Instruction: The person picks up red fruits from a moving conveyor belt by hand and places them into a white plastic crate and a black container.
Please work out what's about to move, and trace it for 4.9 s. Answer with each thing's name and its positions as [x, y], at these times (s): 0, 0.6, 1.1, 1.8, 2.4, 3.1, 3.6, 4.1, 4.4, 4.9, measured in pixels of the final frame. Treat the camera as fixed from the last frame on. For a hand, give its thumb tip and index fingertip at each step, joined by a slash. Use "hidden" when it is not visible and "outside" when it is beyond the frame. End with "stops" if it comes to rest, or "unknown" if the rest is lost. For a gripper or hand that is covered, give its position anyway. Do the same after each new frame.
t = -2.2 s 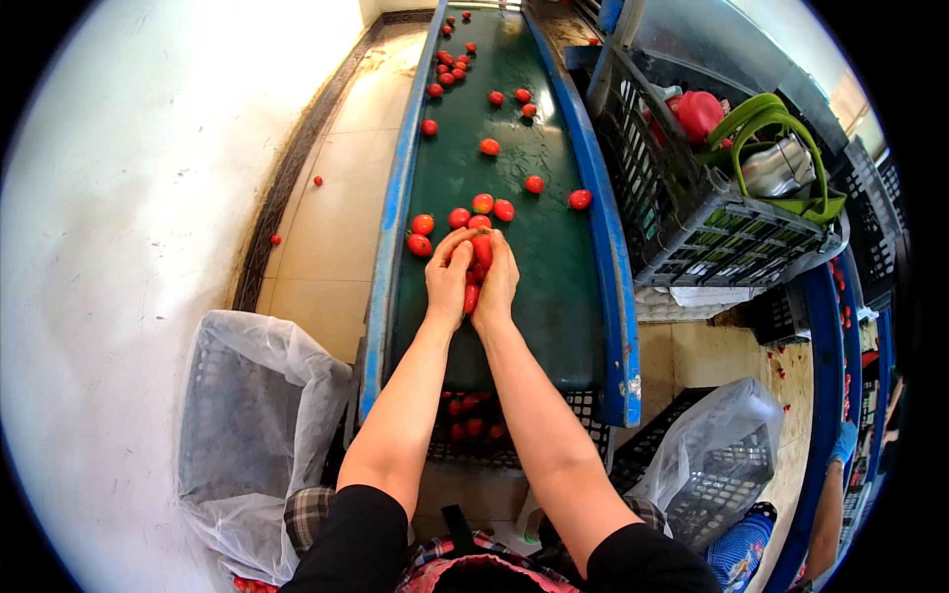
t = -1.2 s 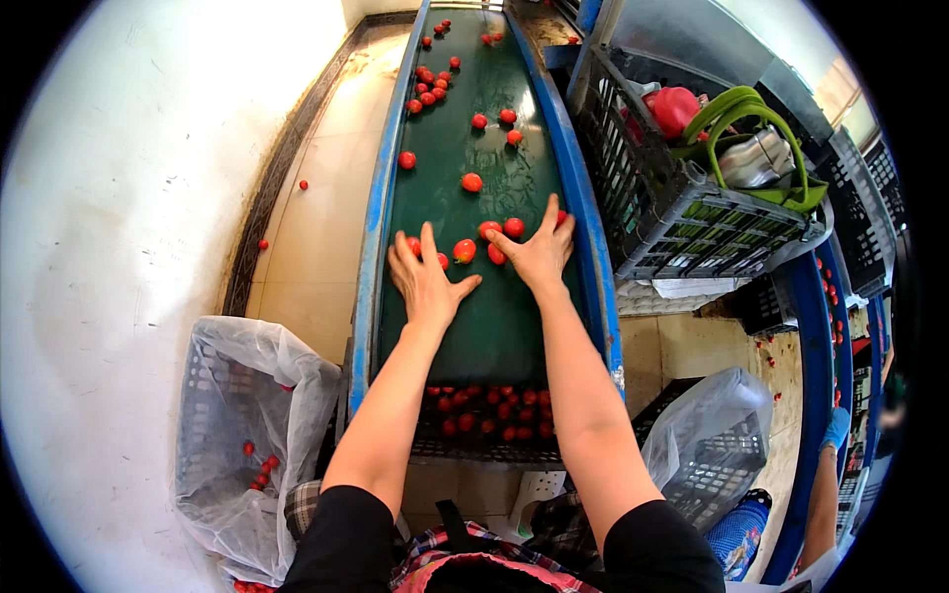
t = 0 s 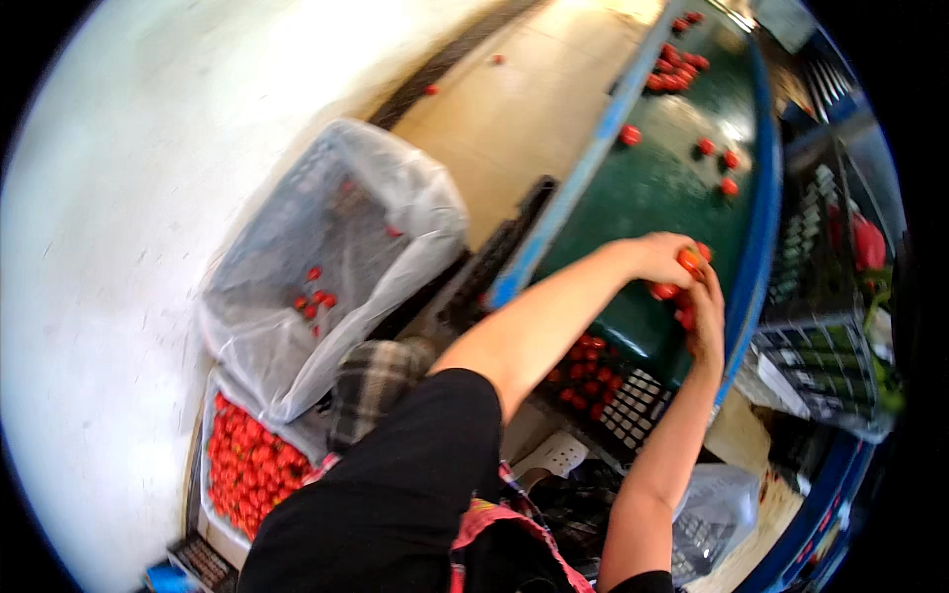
second handful of red tomatoes: [685, 279] [323, 217] hidden hidden hidden hidden hidden hidden hidden hidden
third handful of red tomatoes: [712, 159] [712, 159] [684, 197] [666, 238] [342, 246] hidden hidden hidden hidden hidden
fourth handful of red tomatoes: hidden hidden [615, 113] [615, 113] [615, 113] [615, 113] [591, 178] [464, 153] hidden hidden
fifth handful of red tomatoes: hidden [656, 90] [656, 90] [656, 90] [656, 90] [656, 90] [656, 90] [656, 90] [635, 170] [614, 219]
left hand: [684, 284]/[689, 259] [308, 189]/[295, 184] [602, 229]/[611, 178] [615, 242]/[619, 226] [355, 226]/[394, 218] [592, 235]/[577, 185] [602, 191]/[588, 174] [509, 172]/[481, 136] [620, 206]/[595, 141] [597, 226]/[600, 208]
right hand: [686, 275]/[687, 255] [382, 183]/[424, 130] [661, 233]/[668, 215] [694, 244]/[710, 236] [360, 248]/[376, 203] [540, 361]/[549, 336] [568, 384]/[587, 360] [561, 388]/[580, 361] [552, 388]/[568, 360] [561, 391]/[579, 363]

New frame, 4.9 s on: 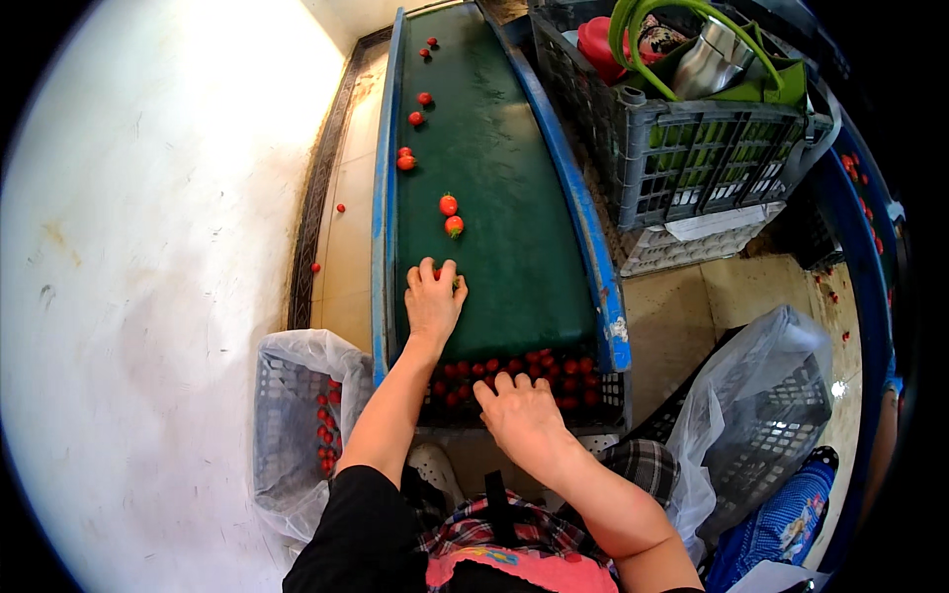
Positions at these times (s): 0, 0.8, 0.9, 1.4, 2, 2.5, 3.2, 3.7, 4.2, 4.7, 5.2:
fifth handful of red tomatoes: [439, 271] [446, 277] [451, 281] [425, 300] [265, 434] hidden hidden hidden hidden hidden hidden
sixth handful of red tomatoes: [412, 139] [412, 139] [412, 139] [412, 139] [412, 139] [425, 214] [433, 216] [398, 314] hidden hidden hidden
left hand: [455, 277]/[445, 265] [456, 283]/[443, 266] [453, 287]/[439, 272] [415, 271]/[419, 271] [268, 424]/[282, 406] [386, 446]/[365, 432] [380, 452]/[364, 444] [377, 434]/[364, 431] [373, 431]/[360, 427] [373, 426]/[363, 419] [391, 425]/[365, 411]
right hand: [493, 413]/[490, 385] [465, 249]/[453, 223] [460, 274]/[455, 258] [435, 359]/[449, 364] [273, 427]/[262, 401] [431, 252]/[425, 223] [421, 227]/[419, 210] [363, 288]/[360, 300] [471, 407]/[473, 386] [505, 410]/[496, 381] [524, 398]/[521, 367]

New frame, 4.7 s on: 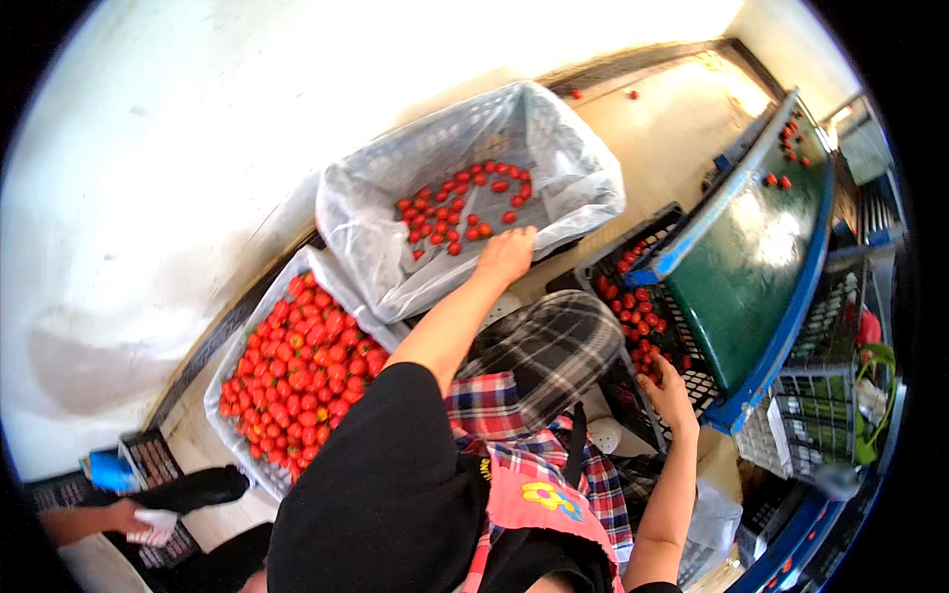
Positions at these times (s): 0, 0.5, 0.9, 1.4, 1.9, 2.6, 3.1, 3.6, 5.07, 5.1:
seventh handful of red tomatoes: hidden hidden hidden hidden hidden [749, 272] [749, 272] [749, 272] [726, 261] [725, 264]
left hand: [527, 250]/[527, 236] [543, 270]/[539, 235] [407, 292]/[404, 278] [307, 337]/[287, 330] [311, 434]/[305, 419] [352, 391]/[338, 368] [370, 386]/[377, 365] [381, 369]/[368, 342] [708, 267]/[718, 251] [709, 264]/[716, 248]

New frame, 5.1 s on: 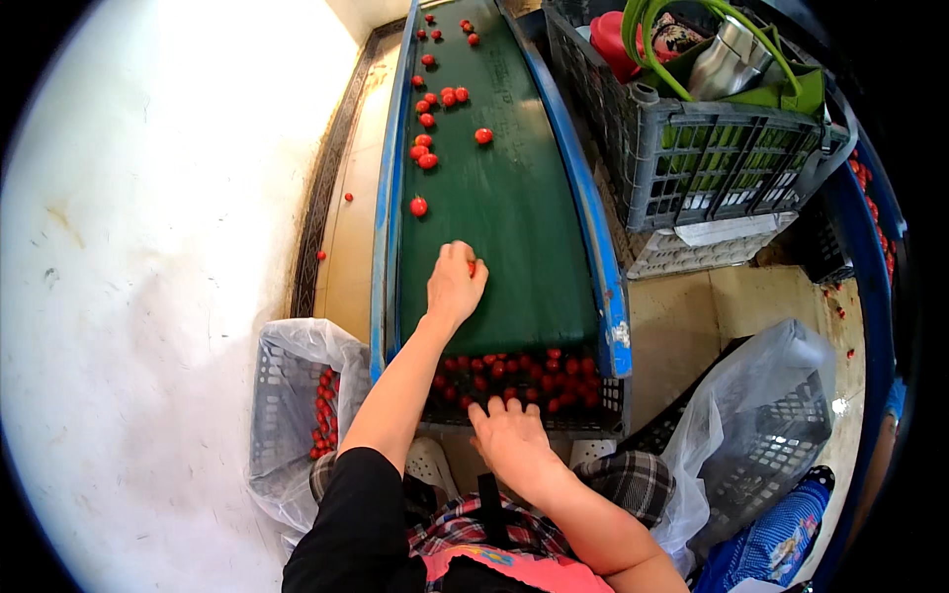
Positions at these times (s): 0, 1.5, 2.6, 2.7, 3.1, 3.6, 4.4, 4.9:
seventh handful of red tomatoes: [464, 265] [443, 276] hidden hidden hidden hidden hidden hidden
eighth handful of red tomatoes: [433, 150] [433, 150] [433, 150] [433, 150] [430, 182] [478, 218] [271, 349] hidden
ninth handful of red tomatoes: hidden hidden hidden hidden hidden [437, 150] [437, 150] [448, 259]
left hand: [475, 266]/[466, 247] [452, 283]/[458, 246] [470, 291]/[456, 253] [501, 259]/[494, 224] [433, 184]/[418, 163] [499, 232]/[490, 211] [281, 322]/[262, 314] [450, 276]/[448, 252]
right hand: [492, 443]/[484, 412] [468, 388]/[497, 336] [467, 418]/[473, 392] [468, 416]/[473, 390] [474, 425]/[472, 400] [483, 427]/[476, 405] [471, 429]/[474, 403] [480, 427]/[475, 401]

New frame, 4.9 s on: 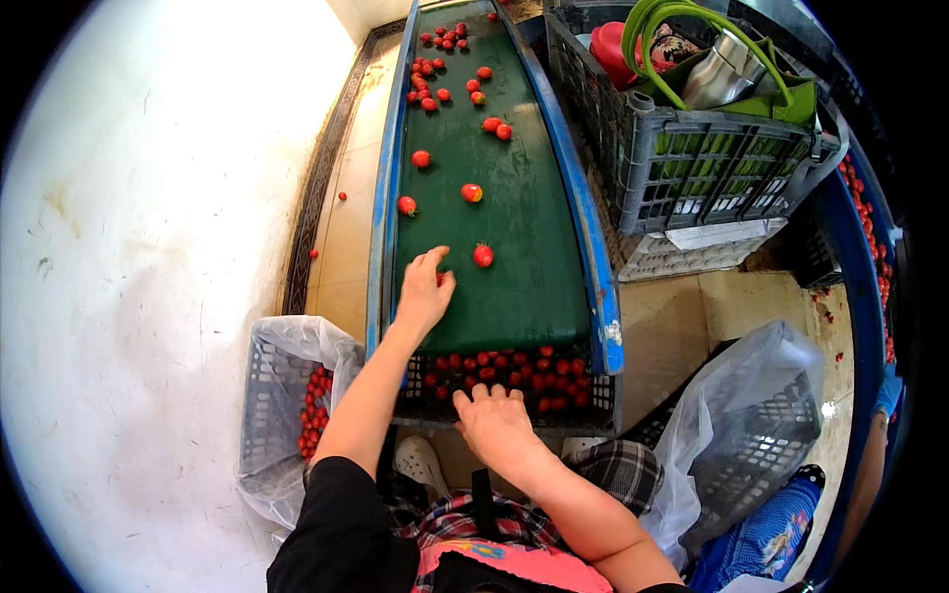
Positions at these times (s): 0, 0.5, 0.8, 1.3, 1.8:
ninth handful of red tomatoes: [443, 258] [406, 224] [409, 185] [479, 240] [466, 267]
left hand: [445, 275]/[444, 251] [415, 234]/[410, 212] [426, 185]/[408, 177] [492, 254]/[489, 229] [467, 284]/[467, 257]

